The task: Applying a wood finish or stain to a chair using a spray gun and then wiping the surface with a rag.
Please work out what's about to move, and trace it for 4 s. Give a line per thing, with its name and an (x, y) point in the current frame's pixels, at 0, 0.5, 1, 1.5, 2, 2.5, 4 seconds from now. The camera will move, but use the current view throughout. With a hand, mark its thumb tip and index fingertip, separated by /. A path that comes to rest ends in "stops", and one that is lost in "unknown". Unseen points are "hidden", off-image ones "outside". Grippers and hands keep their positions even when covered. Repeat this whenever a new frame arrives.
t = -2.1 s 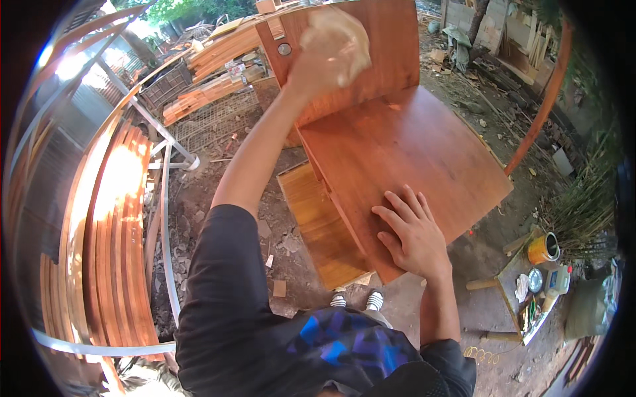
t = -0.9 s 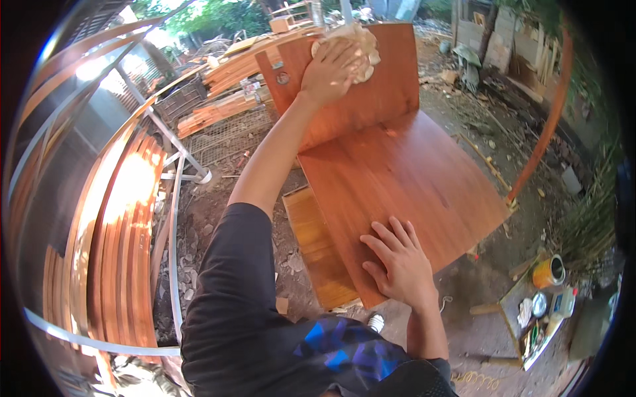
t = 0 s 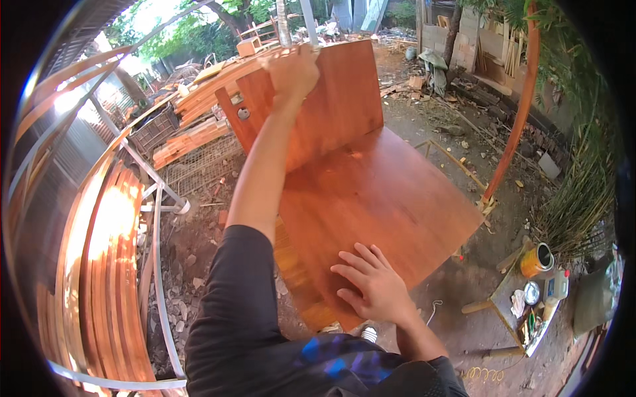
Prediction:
crumpled off-white rag: (286, 57) (299, 46) (353, 44) (371, 98) (431, 215) (452, 213) (379, 150)
left hand: (312, 54)/(309, 50) (284, 78)/(284, 54) (331, 276)/(311, 254) (333, 279)/(308, 258) (327, 281)/(308, 264) (321, 290)/(300, 284) (384, 190)/(364, 173)
right hand: (345, 291)/(339, 266) (286, 59)/(289, 39) (339, 46)/(341, 41) (382, 112)/(374, 107) (439, 221)/(421, 214) (466, 224)/(454, 222) (385, 143)/(374, 146)

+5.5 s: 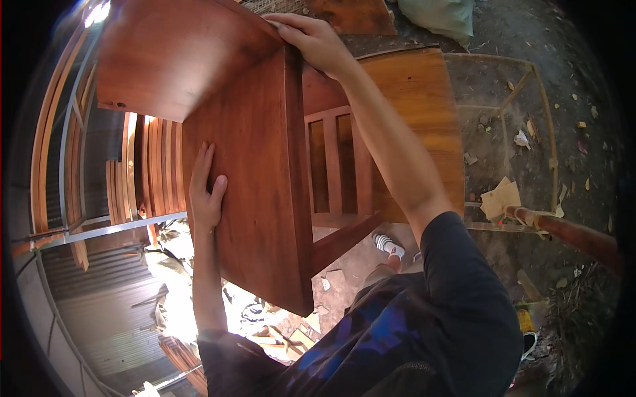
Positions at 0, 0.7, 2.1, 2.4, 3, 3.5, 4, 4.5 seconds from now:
crumpled off-white rag: hidden (335, 95) (361, 206) (354, 122) (358, 214) (364, 219) (375, 222) (310, 227)
right hand: (279, 29)/(264, 18) (311, 119)/(299, 105) (370, 208)/(366, 206) (361, 140)/(348, 132) (360, 220)/(353, 215) (369, 227)/(365, 216) (372, 230)/(375, 217) (310, 249)/(301, 233)

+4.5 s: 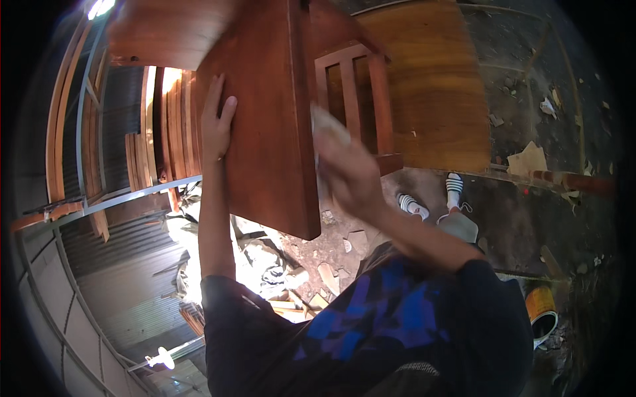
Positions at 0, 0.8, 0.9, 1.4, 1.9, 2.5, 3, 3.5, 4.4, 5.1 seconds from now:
crumpled off-white rag: (326, 129) (299, 122) (294, 18) (324, 231) (324, 210) (382, 171) (279, 203) (235, 199) (279, 177) (374, 163)
left hand: (233, 97)/(222, 77) (238, 98)/(221, 76) (239, 96)/(222, 74) (244, 129)/(230, 100) (288, 262)/(289, 254) (192, 159)/(193, 145) (199, 178)/(210, 161) (199, 181)/(206, 170) (199, 185)/(208, 166) (203, 185)/(212, 163)
right hand: (325, 157)/(315, 134) (315, 141)/(301, 115) (309, 30)/(298, 22) (332, 244)/(324, 214) (330, 214)/(342, 206) (386, 179)/(399, 172) (281, 207)/(284, 203) (236, 197)/(236, 202) (283, 184)/(291, 181) (365, 177)/(368, 166)

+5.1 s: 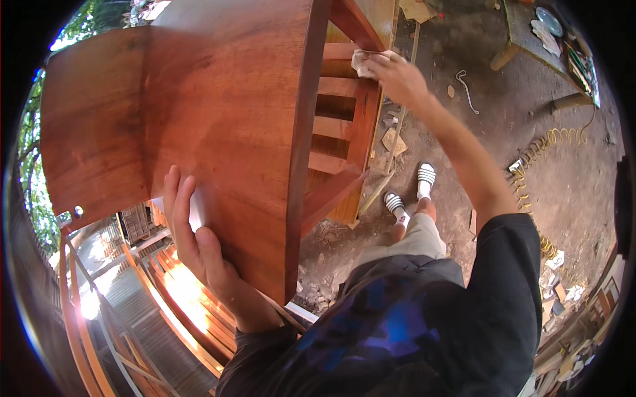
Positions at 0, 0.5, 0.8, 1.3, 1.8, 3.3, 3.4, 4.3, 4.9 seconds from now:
crumpled off-white rag: (368, 64) (367, 101) (351, 163) (352, 120) (347, 73) (346, 146) (348, 175) (354, 172) (356, 184)
left hand: (205, 223)/(193, 172) (197, 226)/(187, 180) stops
right hand: (386, 85)/(371, 75) (370, 97)/(368, 84) (359, 156)/(358, 146) (361, 118)/(356, 98) (360, 73)/(359, 66) (365, 148)/(353, 135) (360, 174)/(346, 165) (365, 175)/(355, 169) (379, 183)/(379, 182)

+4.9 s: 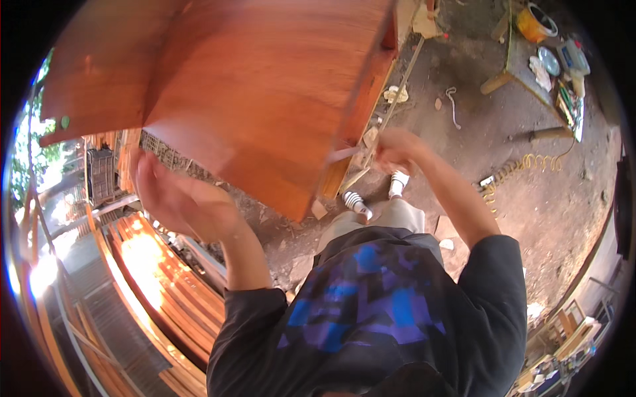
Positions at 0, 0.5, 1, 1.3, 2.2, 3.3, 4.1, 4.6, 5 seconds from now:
crumpled off-white rag: (350, 154) (312, 195) (327, 143) (286, 127) (298, 134) (322, 109) (276, 86) (311, 56) (269, 58)
left hand: (179, 180)/(158, 150) (287, 185)/(309, 176) (330, 152)/(327, 137) (288, 129)/(290, 116) (310, 143)/(306, 133) (329, 113)/(330, 107) (293, 87)/(283, 79) (328, 56)/(327, 51) (289, 52)/(283, 52)
right hand: (372, 156)/(372, 156) (356, 180)/(352, 177) (295, 182)/(292, 137) (246, 154)/(248, 118) (242, 151)/(249, 111) (198, 152)/(234, 101) (244, 66)/(249, 22) (267, 45)/outside (284, 75)/(244, 24)

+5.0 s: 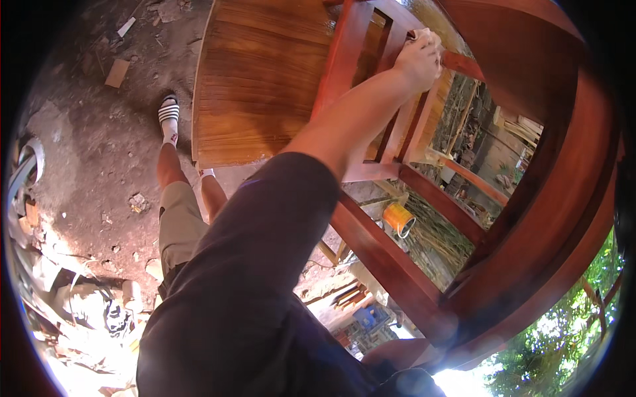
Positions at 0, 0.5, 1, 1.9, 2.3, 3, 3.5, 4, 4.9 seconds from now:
crumpled off-white rag: (427, 48) (418, 179) (401, 163) (104, 166) (86, 78) (200, 44) (513, 56) (458, 30) outside
left hand: (428, 80)/(429, 70) (423, 171)/(420, 167) (392, 191)/(393, 182) (64, 147)/(94, 132) unknown
right hand: (483, 305)/(516, 295) (462, 341)/(494, 330) (482, 322)/(506, 299) (129, 195)/(140, 149) outside (222, 35)/(214, 39) (518, 32)/(517, 71) (469, 33)/(457, 29) (132, 121)/(141, 107)

